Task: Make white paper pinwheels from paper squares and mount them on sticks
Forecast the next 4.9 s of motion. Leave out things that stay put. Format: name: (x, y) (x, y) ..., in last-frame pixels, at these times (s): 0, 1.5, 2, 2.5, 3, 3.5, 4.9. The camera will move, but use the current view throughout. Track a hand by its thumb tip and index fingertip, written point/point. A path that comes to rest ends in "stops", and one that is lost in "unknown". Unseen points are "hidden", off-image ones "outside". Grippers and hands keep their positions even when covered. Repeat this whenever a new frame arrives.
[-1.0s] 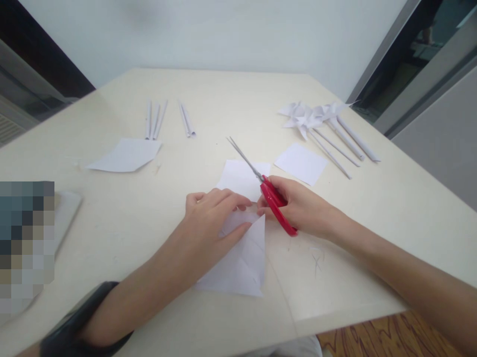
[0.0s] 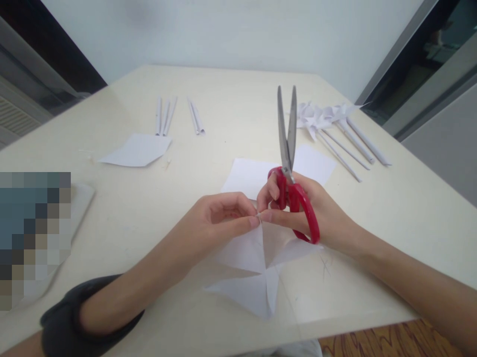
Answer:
red-handled scissors: (289, 180) (264, 206) (288, 180) (287, 181) (285, 181) (302, 171) (286, 193)
slit white pinwheel paper: (265, 270) (257, 260) (255, 230) (242, 229) (239, 258) (260, 263) (245, 221)
left hand: (263, 217)/(255, 229) (249, 202)/(253, 205) (238, 191)/(239, 197) (223, 193)/(228, 179) (254, 218)/(259, 223) (258, 211)/(260, 214) (239, 189)/(229, 192)
right hand: (263, 224)/(279, 203) (261, 233)/(281, 218) (280, 194)/(295, 198) (292, 189)/(293, 189) (288, 194)/(298, 195) (274, 219)/(289, 194) (273, 205)/(276, 206)

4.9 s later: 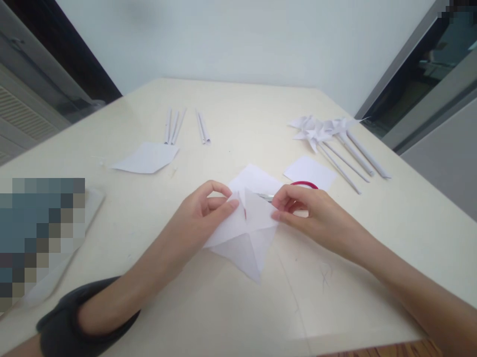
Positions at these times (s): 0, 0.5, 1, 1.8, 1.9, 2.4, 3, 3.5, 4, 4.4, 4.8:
slit white pinwheel paper: (247, 230) (248, 240) (250, 232) (252, 233) (251, 233) (251, 231) (251, 225) (250, 226) (248, 225) (247, 220) (247, 220)
left hand: (242, 198)/(233, 201) (256, 232)/(255, 214) (252, 223)/(249, 210) (250, 230)/(250, 225) (248, 230)/(249, 216) (253, 223)/(252, 215) (252, 218)/(250, 215) (252, 221)/(252, 208) (247, 218)/(247, 213) (245, 214)/(241, 209) (247, 214)/(241, 207)
right hand: (275, 215)/(277, 216) (275, 208)/(277, 209) (273, 215)/(280, 204) (285, 202)/(284, 209) (288, 198)/(284, 207) (279, 209)/(275, 211) (268, 219)/(261, 222) (268, 222)/(255, 224) (279, 205)/(276, 199) (293, 222)/(283, 206) (284, 223)/(286, 225)

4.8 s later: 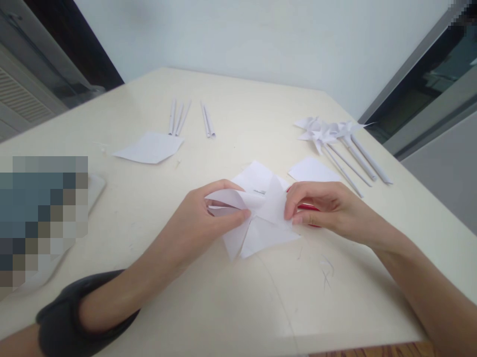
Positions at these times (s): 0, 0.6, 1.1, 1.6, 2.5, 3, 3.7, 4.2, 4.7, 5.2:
slit white pinwheel paper: (253, 216) (256, 219) (257, 218) (243, 201) (243, 198) (251, 209) (258, 216) (256, 218) (259, 222) (259, 223)
left hand: (253, 209)/(246, 203) (256, 213)/(253, 205) (257, 213)/(253, 207) (242, 195)/(237, 189) (239, 191)/(232, 184) (250, 203)/(245, 198) (255, 212)/(253, 203) (255, 214)/(255, 207) (257, 219)/(259, 208) (256, 218)/(256, 207)
right hand: (291, 220)/(293, 223) (271, 215)/(267, 218) (276, 218)/(270, 217) (287, 192)/(291, 202) (292, 196)/(292, 208) (283, 208)/(286, 200) (273, 216)/(272, 219) (271, 218)/(275, 225) (267, 224)/(276, 229) (264, 226)/(272, 232)

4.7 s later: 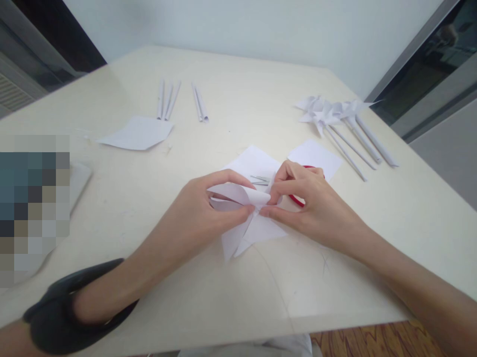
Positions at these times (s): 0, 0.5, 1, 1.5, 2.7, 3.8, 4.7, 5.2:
slit white pinwheel paper: (255, 208) (255, 208) (256, 213) (256, 211) (256, 216) (258, 199) stops
right hand: (264, 209)/(273, 214) (261, 212)/(270, 218) (262, 211)/(272, 218) (265, 206)/(268, 191) (269, 213)/(266, 213) (271, 198)/(277, 208) (271, 201)/(270, 206) (271, 202)/(272, 206)

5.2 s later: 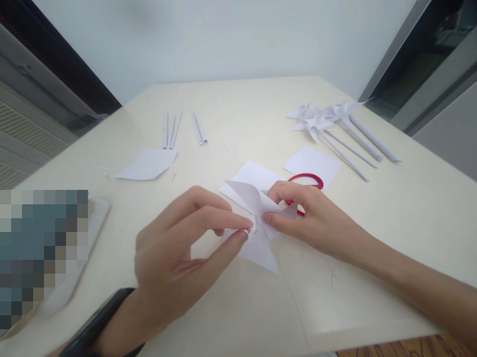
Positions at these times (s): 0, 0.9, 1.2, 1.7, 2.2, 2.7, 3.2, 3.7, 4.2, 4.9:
left hand: (236, 227)/(251, 228) (259, 233)/(270, 225) (255, 226)/(252, 207) (240, 207)/(248, 207) (248, 233)/(265, 211) (245, 226)/(269, 210) (249, 247)/(270, 217) (255, 233)/(264, 220) (262, 218)/(273, 220) (260, 220)/(264, 218)

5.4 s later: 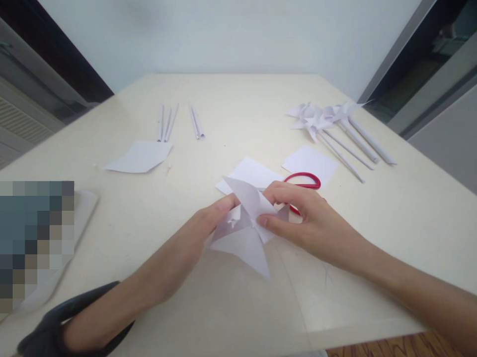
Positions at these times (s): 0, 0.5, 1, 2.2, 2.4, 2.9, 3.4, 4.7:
slit white pinwheel paper: (252, 222) (251, 227) (252, 228) (237, 201) (238, 201) (239, 205) (242, 210) (248, 223)
left hand: (229, 210)/(246, 198) (247, 231)/(245, 245) (254, 231)/(257, 228) (230, 203)/(241, 192) (233, 202)/(240, 187) (234, 209)/(243, 192) (238, 213)/(250, 203) (253, 226)/(252, 229)
right hand: (263, 217)/(263, 221) (264, 219)/(263, 226) (264, 222)/(266, 228) (263, 202)/(267, 222) (259, 208)/(265, 228) (268, 216)/(267, 219) (273, 223)/(267, 233) (261, 221)/(262, 217)

